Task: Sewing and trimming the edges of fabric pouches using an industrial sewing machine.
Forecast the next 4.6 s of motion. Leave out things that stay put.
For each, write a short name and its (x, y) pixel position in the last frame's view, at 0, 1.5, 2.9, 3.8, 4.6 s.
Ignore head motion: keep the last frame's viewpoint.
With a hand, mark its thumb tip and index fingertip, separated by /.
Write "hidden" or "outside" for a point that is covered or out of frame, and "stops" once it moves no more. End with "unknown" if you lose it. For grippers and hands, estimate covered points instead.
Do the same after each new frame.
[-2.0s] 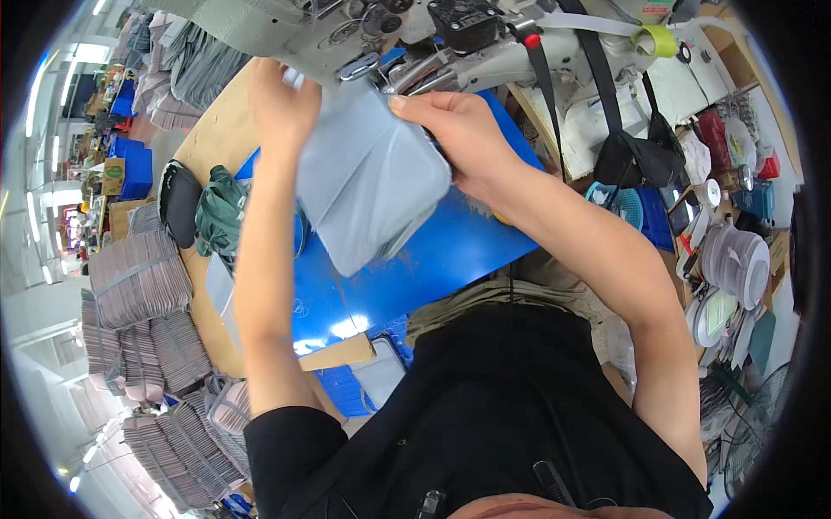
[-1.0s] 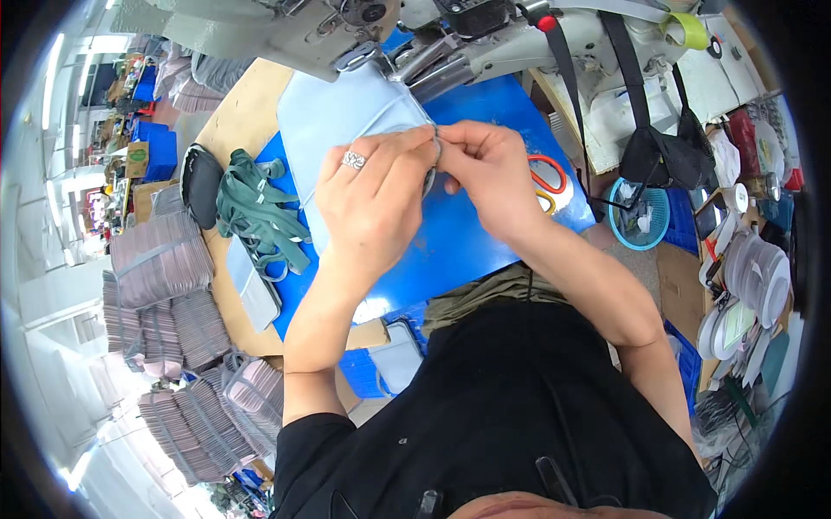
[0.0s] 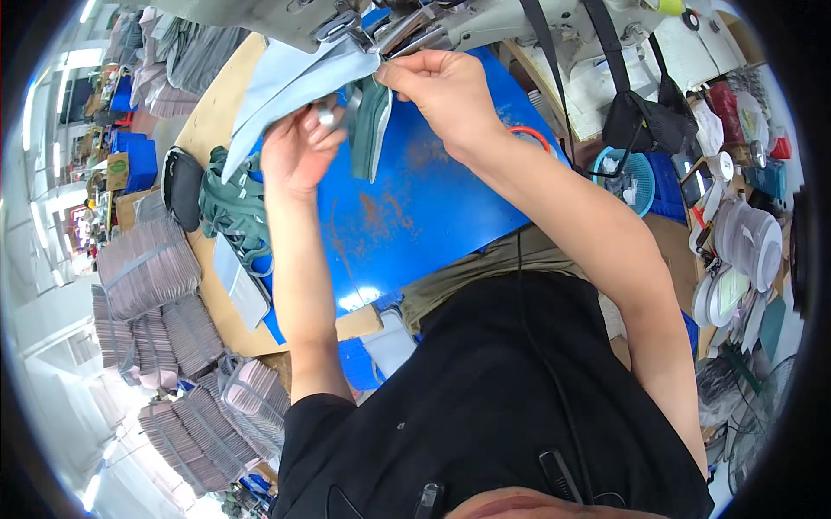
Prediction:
light blue fabric pouch with green zipper: (312, 97) (332, 107) (336, 140) (342, 107) (327, 126)
left hand: (295, 93)/(311, 93) (386, 159)/(366, 141) (396, 112)/(382, 87) (401, 116)/(404, 94) (374, 172)/(392, 126)
right hand: (374, 73)/(380, 73) (391, 94)/(385, 82) (407, 101)/(396, 81) (405, 114)/(395, 106) (380, 88)/(381, 78)

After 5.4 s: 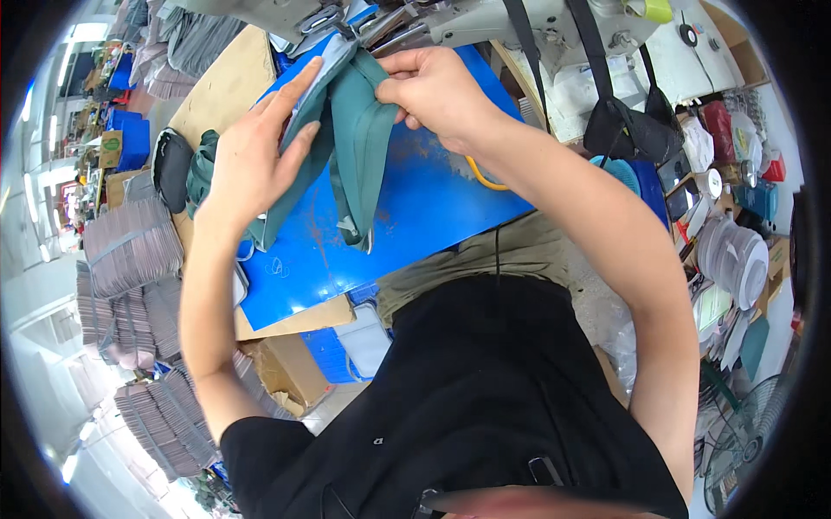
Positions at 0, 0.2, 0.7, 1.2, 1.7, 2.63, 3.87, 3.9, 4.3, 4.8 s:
light blue fabric pouch with green zipper: (331, 127) (333, 135) (324, 150) (347, 161) (370, 151) (298, 92) (260, 99) (255, 101) (256, 133) (287, 142)
left hand: (301, 123)/(306, 60) (266, 119)/(329, 71) (287, 112)/(341, 68) (389, 110)/(379, 69) (453, 230)/(454, 194) (343, 98)/(366, 62) (280, 108)/(329, 71) (284, 105)/(330, 68) (335, 122)/(352, 75) (377, 97)/(368, 73)
right hand: (375, 95)/(361, 81) (384, 98)/(368, 80) (370, 76)/(368, 74) (405, 112)/(397, 99) (467, 200)/(455, 180) (371, 76)/(368, 73) (371, 78)/(370, 69) (370, 76)/(369, 68) (373, 82)/(373, 71) (381, 90)/(374, 77)

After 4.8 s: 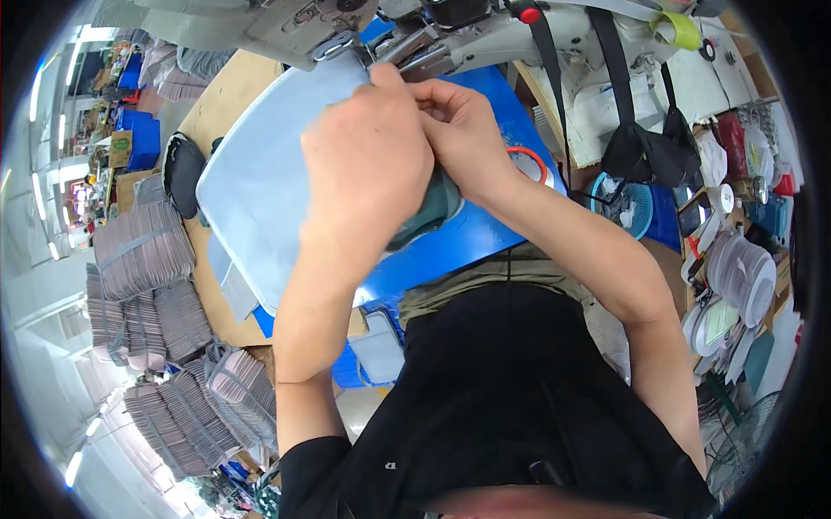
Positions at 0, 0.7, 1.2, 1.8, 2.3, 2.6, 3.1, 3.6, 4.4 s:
light blue fabric pouch with green zipper: (299, 169) (310, 160) (268, 140) (285, 143) (257, 158) (252, 177) (296, 208) (408, 172) (371, 197)
left hand: (391, 121)/(380, 95) (388, 177)/(417, 139) (354, 115)/(374, 82) (310, 139)/(366, 92) (321, 118)/(362, 78) (339, 114)/(344, 92) (378, 122)/(367, 101) (409, 109)/(386, 90) (318, 248)/(302, 220)
right hand: (395, 112)/(387, 98) (423, 153)/(413, 139) (375, 102)/(374, 91) (383, 113)/(382, 87) (385, 95)/(388, 85) (379, 94)/(384, 89) (386, 92)/(389, 90) (431, 111)/(423, 99) (431, 148)/(403, 121)

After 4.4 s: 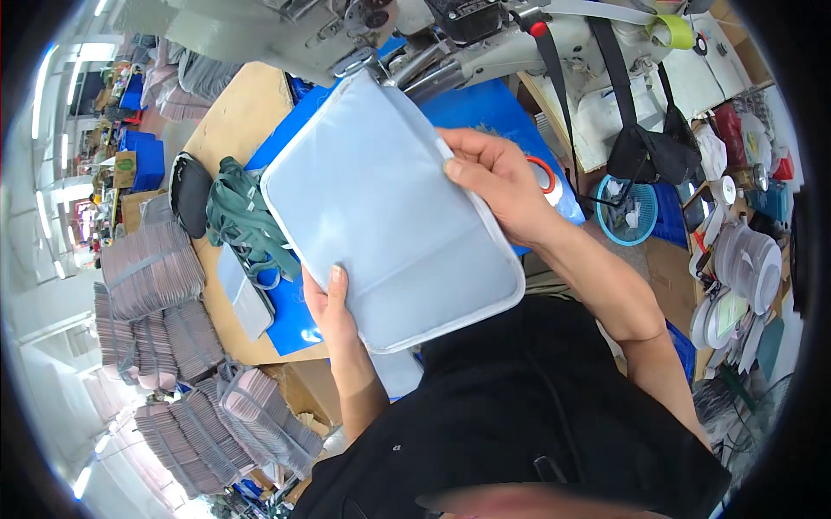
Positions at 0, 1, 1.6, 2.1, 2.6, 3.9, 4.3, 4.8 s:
light blue fabric pouch with green zipper: (387, 214) (375, 200) (356, 178) (330, 131) (335, 144) (356, 196) (358, 200) (378, 221)
scissors with red and yellow handles: (539, 175) (539, 175) (539, 175) (539, 175) (539, 175) (470, 204) (444, 186) (499, 195)
left hand: (336, 267)/(317, 239) (323, 249)/(295, 218) (305, 222)/(276, 196) (278, 170)/(256, 149) (285, 183)/(267, 162) (328, 245)/(309, 227) (324, 246)/(304, 228) (323, 266)/(339, 232)
right hand: (446, 164)/(417, 139) (453, 194)/(446, 158) (440, 148)/(412, 133) (571, 48)/(559, 36) unknown

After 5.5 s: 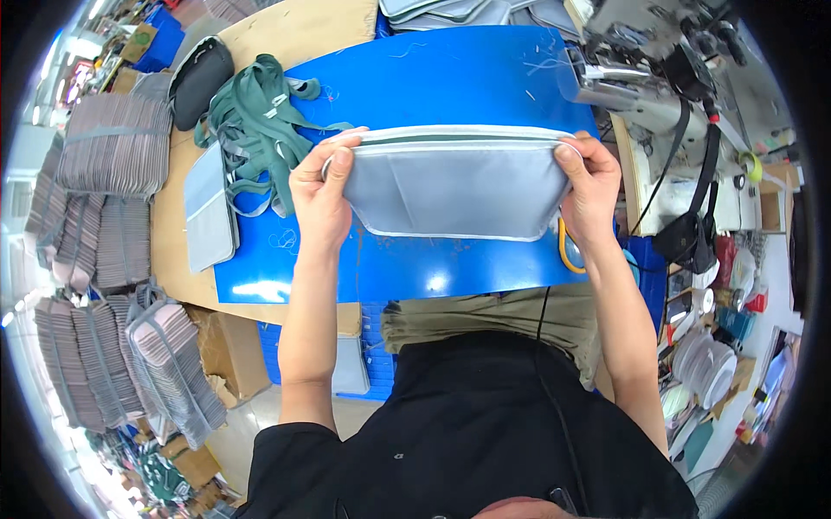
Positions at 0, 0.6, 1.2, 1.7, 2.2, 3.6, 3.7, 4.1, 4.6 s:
light blue fabric pouch with green zipper: (452, 179) (454, 221) (461, 222) (432, 118) outside hidden hidden hidden hidden
scissors with red and yellow handles: (569, 244) hidden hidden (569, 212) (567, 220) (577, 220) stops
green zipper loop: hidden hidden hidden hidden hidden (437, 182) (439, 192) (461, 196) (483, 205)
left hand: (344, 153)/(356, 140) (308, 175)/(325, 141) (343, 184)/(358, 165) (323, 78)/(335, 79) (483, 180)/(481, 158) (447, 233)/(457, 220) (465, 267)/(479, 251) (576, 401)/(632, 335) (386, 260)/(393, 221)
right hand: (554, 153)/(560, 150) (597, 167)/(578, 142) (596, 196)/(573, 185) (557, 211)/(555, 194) (571, 245)/(584, 219) (538, 246)/(546, 211) (498, 266)/(501, 213) (529, 232)/(533, 201) (538, 246)/(579, 187)

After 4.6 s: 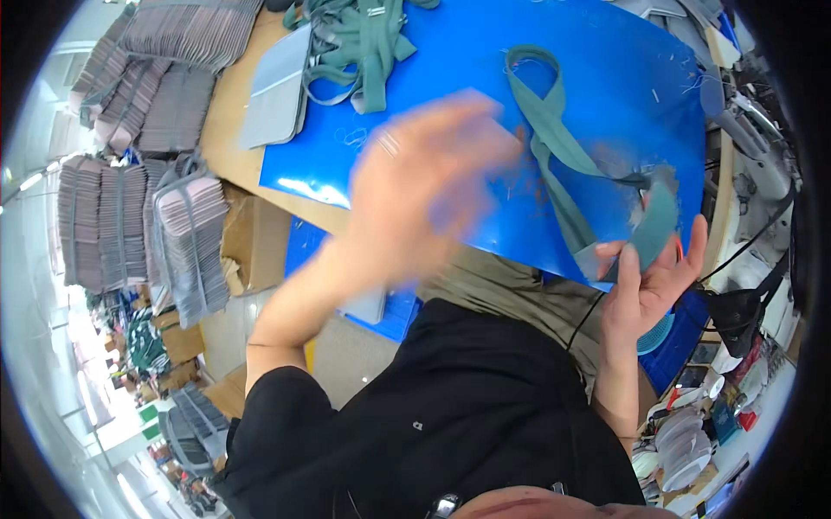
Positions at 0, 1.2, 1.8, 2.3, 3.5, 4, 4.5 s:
green zipper loop: (584, 175) hidden (554, 188) (547, 173) (590, 183) (658, 157) (695, 88)
light blue panel with gray mesh pocket: (277, 88) (530, 226) (514, 254) (519, 245) (546, 251) (582, 228) (592, 157)
left hand: (470, 189)/(501, 145) (630, 319)/(633, 280) (521, 199)/(518, 186) (488, 179)/(478, 172) (516, 208)/(520, 207) (614, 79)/(606, 68) (680, 35)/(668, 22)
right hand: (625, 243)/(682, 203) (627, 219)/(616, 211) (564, 246)/(572, 241) (575, 238)/(581, 239) (622, 276)/(633, 263) (663, 238)/(663, 225) (709, 160)/(680, 149)

